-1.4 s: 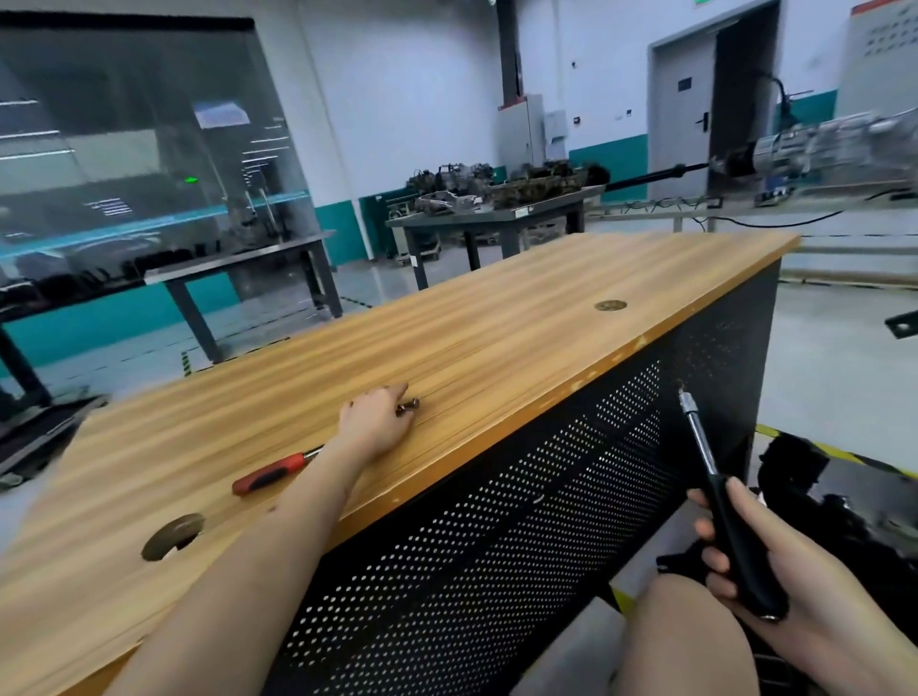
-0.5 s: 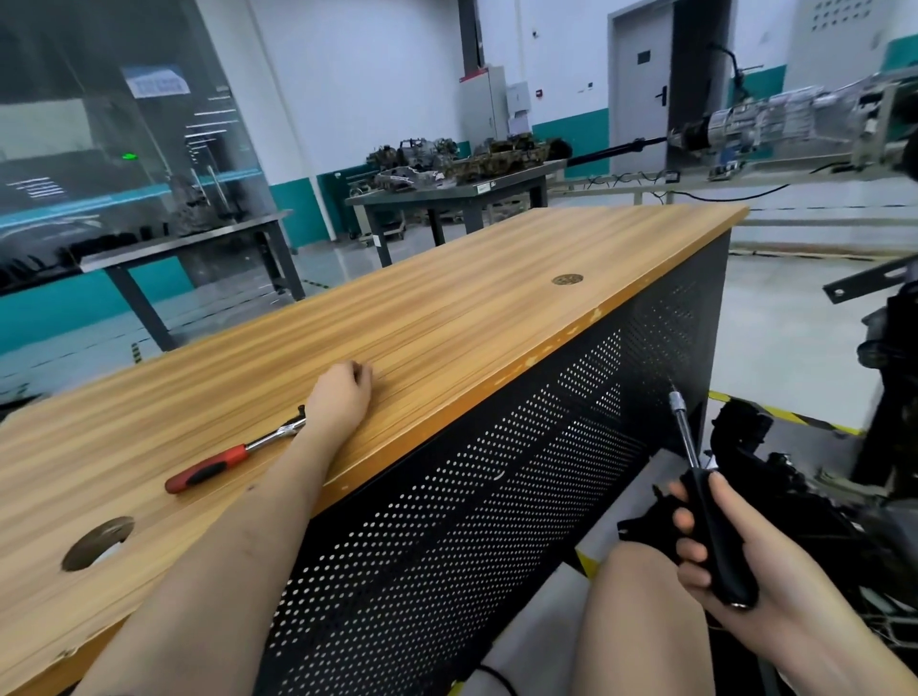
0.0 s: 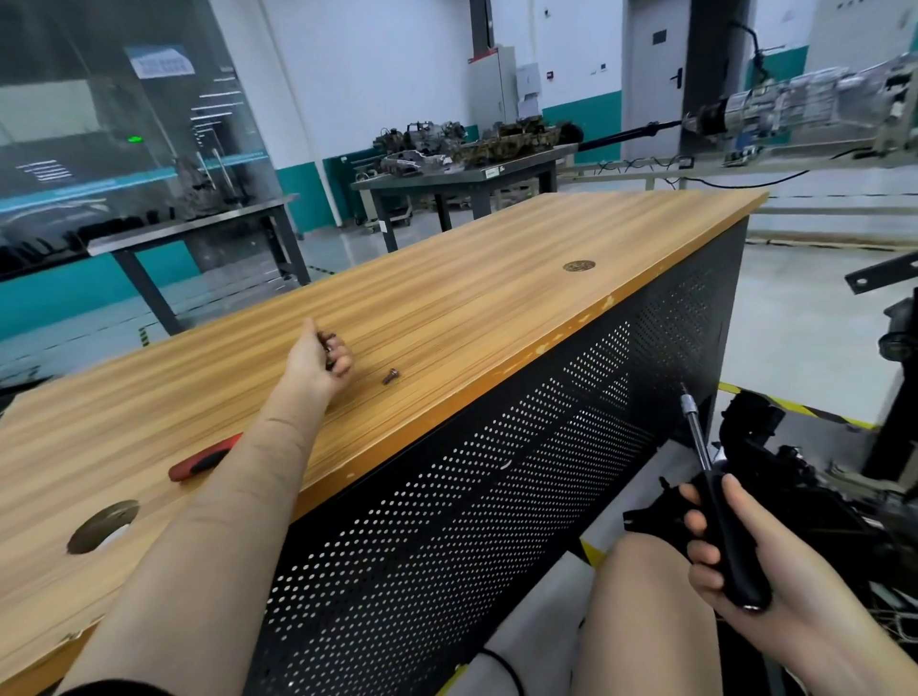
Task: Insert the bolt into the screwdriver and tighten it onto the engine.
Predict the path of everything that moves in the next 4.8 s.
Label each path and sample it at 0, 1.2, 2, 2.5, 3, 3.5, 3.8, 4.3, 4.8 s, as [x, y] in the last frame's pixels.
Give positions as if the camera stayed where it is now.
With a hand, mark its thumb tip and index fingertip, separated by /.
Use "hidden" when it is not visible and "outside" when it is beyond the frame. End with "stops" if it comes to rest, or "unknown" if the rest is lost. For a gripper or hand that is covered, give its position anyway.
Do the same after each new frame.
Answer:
black-handled socket screwdriver: [714, 495] [735, 522] [766, 534] [889, 603] outside outside outside outside [760, 487]
handful of small bolts: [328, 353] hidden [534, 349] [813, 625] [858, 651] [870, 659] [867, 661] [842, 641] [628, 466]
left hand: [314, 319]/[331, 335] [362, 328]/[377, 353] [537, 324]/[549, 345] [821, 562]/[833, 610] [882, 590]/[892, 639] [887, 604]/[913, 657] [896, 611]/[913, 661] [863, 597]/[888, 636] [641, 421]/[649, 441]
right hand: [714, 471]/[672, 489] [733, 499]/[694, 517] [758, 512]/[730, 529] [837, 605]/[864, 633] [879, 622]/[902, 647] [899, 620]/[907, 629] [906, 627]/[908, 630] [892, 623]/[893, 630] [735, 491]/[736, 503]

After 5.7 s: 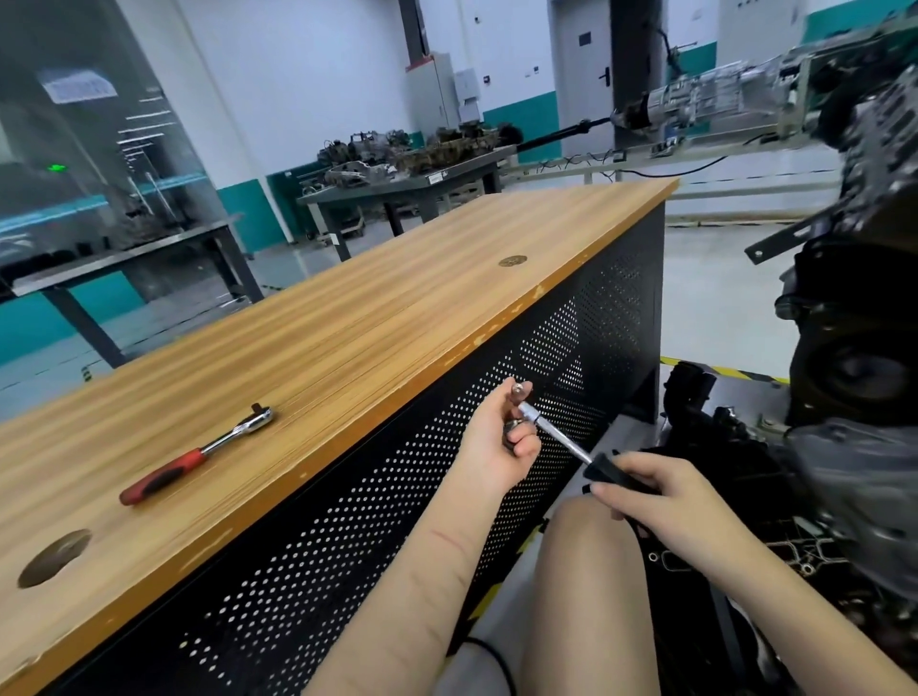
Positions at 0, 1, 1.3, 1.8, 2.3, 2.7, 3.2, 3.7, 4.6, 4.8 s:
black-handled socket screwdriver: [601, 468] [628, 475] [629, 473] [629, 482] [751, 600] [777, 653] [812, 666] [834, 652] [859, 638] [865, 638]
handful of small bolts: [509, 435] [537, 425] [537, 431] [558, 424] hidden hidden hidden hidden hidden hidden
small metal bolt: [518, 390] [538, 398] [538, 402] [567, 391] [721, 488] [772, 533] [822, 549] [852, 540] hidden hidden
left hand: [514, 384]/[533, 392] [527, 384]/[544, 398] [530, 390]/[543, 405] [560, 377]/[569, 396] [728, 480]/[712, 499] [773, 525]/[759, 537] [815, 552]/[793, 554] [836, 550]/[818, 554] [829, 530]/[845, 543] [829, 530]/[843, 542]
right hand: [584, 484]/[591, 496] [613, 486]/[618, 498] [618, 478]/[647, 501] [610, 478]/[627, 509] [719, 571]/[717, 601] [748, 606]/[737, 631] [785, 616]/[769, 644] [798, 632]/[798, 636] [827, 629]/[826, 632] [831, 627]/[831, 634]

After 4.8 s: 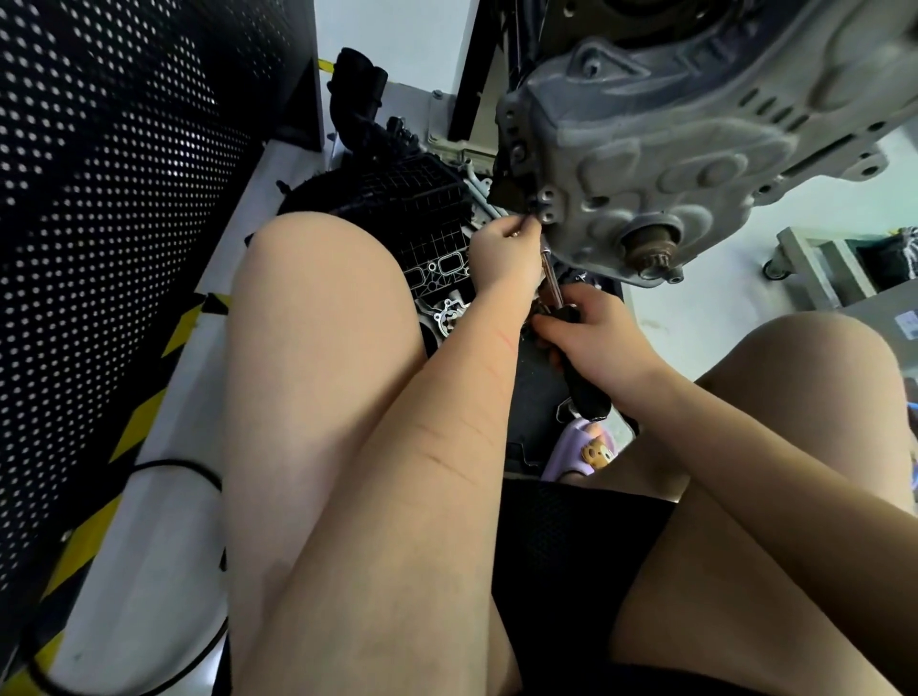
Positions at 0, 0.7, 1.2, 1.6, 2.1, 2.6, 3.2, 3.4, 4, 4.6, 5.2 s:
black-handled socket screwdriver: [564, 316] [542, 315] [543, 320] [543, 311] [544, 306] [544, 304] [546, 309] [553, 312] [545, 346] [549, 359] [557, 355]
left hand: [530, 220]/[536, 230] [542, 248]/[548, 265] [553, 253]/[545, 265] [549, 242]/[548, 261] [555, 245]/[551, 268] [547, 242]/[560, 268] [552, 239]/[545, 266] [512, 261]/[528, 266] [467, 256]/[496, 258] [484, 228]/[510, 238] [503, 231]/[521, 241]
right hand: [535, 315]/[540, 322] [522, 291]/[512, 302] [530, 333]/[532, 342] [521, 320]/[529, 334] [526, 311]/[523, 328] [545, 312]/[511, 317] [552, 314]/[524, 327] [556, 317]/[534, 329] [545, 347]/[530, 365] [549, 358]/[541, 381] [559, 352]/[552, 372]

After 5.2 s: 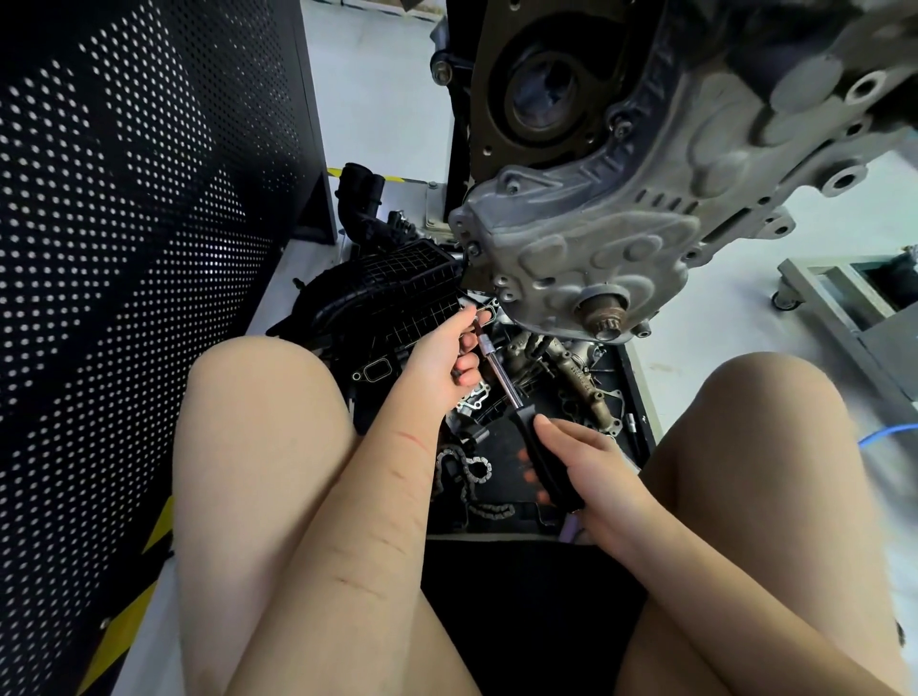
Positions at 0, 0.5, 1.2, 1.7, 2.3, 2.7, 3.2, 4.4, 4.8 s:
black-handled socket screwdriver: [525, 418] [546, 397] [659, 392] outside [780, 490] [727, 435] [695, 412] [707, 378] [698, 381]
small metal bolt: [478, 319] [473, 327] [518, 251] [721, 232] [647, 360] [639, 325] hidden [668, 304] [666, 303]
left hand: [473, 310]/[488, 319] [470, 315]/[487, 321] [550, 221]/[578, 245] [839, 209]/[888, 241] [696, 349]/[715, 378] [685, 321]/[694, 352] [668, 306]/[662, 334] [665, 322]/[701, 347] [683, 331]/[692, 342]
right hand: [528, 415]/[520, 434] [544, 392]/[546, 402] [647, 386]/[643, 395] outside [750, 495]/[777, 496] [696, 446]/[724, 442] [681, 418]/[685, 411] [725, 375]/[722, 375] [701, 397]/[703, 409]

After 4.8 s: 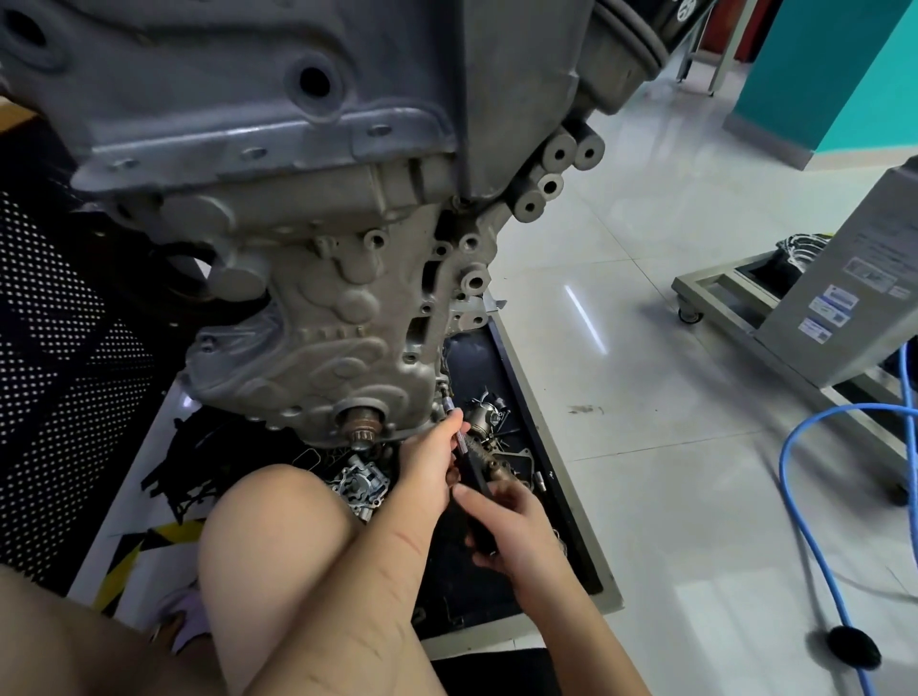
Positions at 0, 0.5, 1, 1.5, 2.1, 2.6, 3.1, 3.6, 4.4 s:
black-handled socket screwdriver: [468, 465] [473, 466] [465, 464] [466, 465] [464, 469] [483, 504] [493, 487] [491, 488] [494, 499]
small metal bolt: hidden hidden hidden hidden hidden hidden hidden [447, 436] [424, 414]
left hand: [463, 413]/[469, 423] [456, 418]/[470, 433] [466, 411]/[460, 430] [461, 416]/[458, 427] [456, 420]/[464, 428] [485, 451]/[493, 458] [414, 412]/[437, 426] [447, 432]/[458, 418] [422, 403]/[430, 407]
right hand: [451, 487]/[464, 496] [462, 480]/[461, 495] [477, 480]/[456, 488] [452, 485]/[454, 497] [452, 493]/[454, 506] [458, 538]/[460, 531] [467, 519]/[472, 517] [467, 519]/[471, 519] [488, 531]/[480, 513]

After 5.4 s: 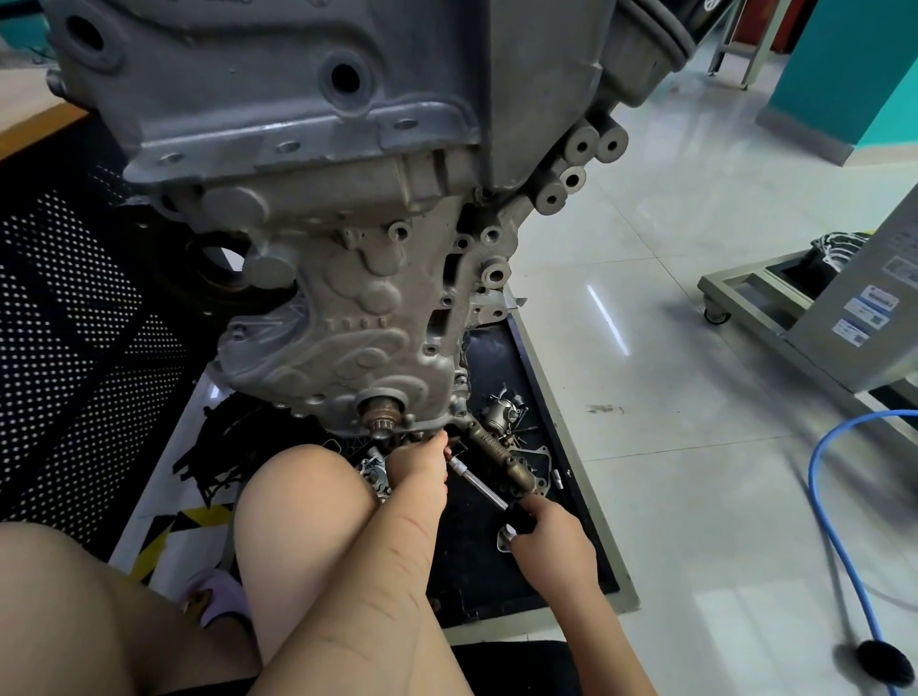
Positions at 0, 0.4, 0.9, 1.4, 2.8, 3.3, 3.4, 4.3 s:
black-handled socket screwdriver: [516, 515] [504, 508] [501, 478] [501, 445] [500, 412] [498, 412] [496, 410] [495, 418]
small metal bolt: [446, 451] [456, 430] [473, 387] [475, 342] [480, 330] stops
left hand: [446, 433]/[447, 453] [458, 407]/[466, 421] [478, 374]/[487, 382] [481, 332]/[490, 343] [484, 355]/[509, 370] [478, 351]/[502, 372] [479, 359]/[506, 372] [485, 363]/[496, 376]
right hand: [526, 536]/[503, 505] [478, 505]/[495, 523] [481, 470]/[484, 491] [488, 449]/[485, 458] [501, 402]/[478, 423] [501, 420]/[497, 422] [509, 417]/[490, 425] [474, 448]/[478, 441]

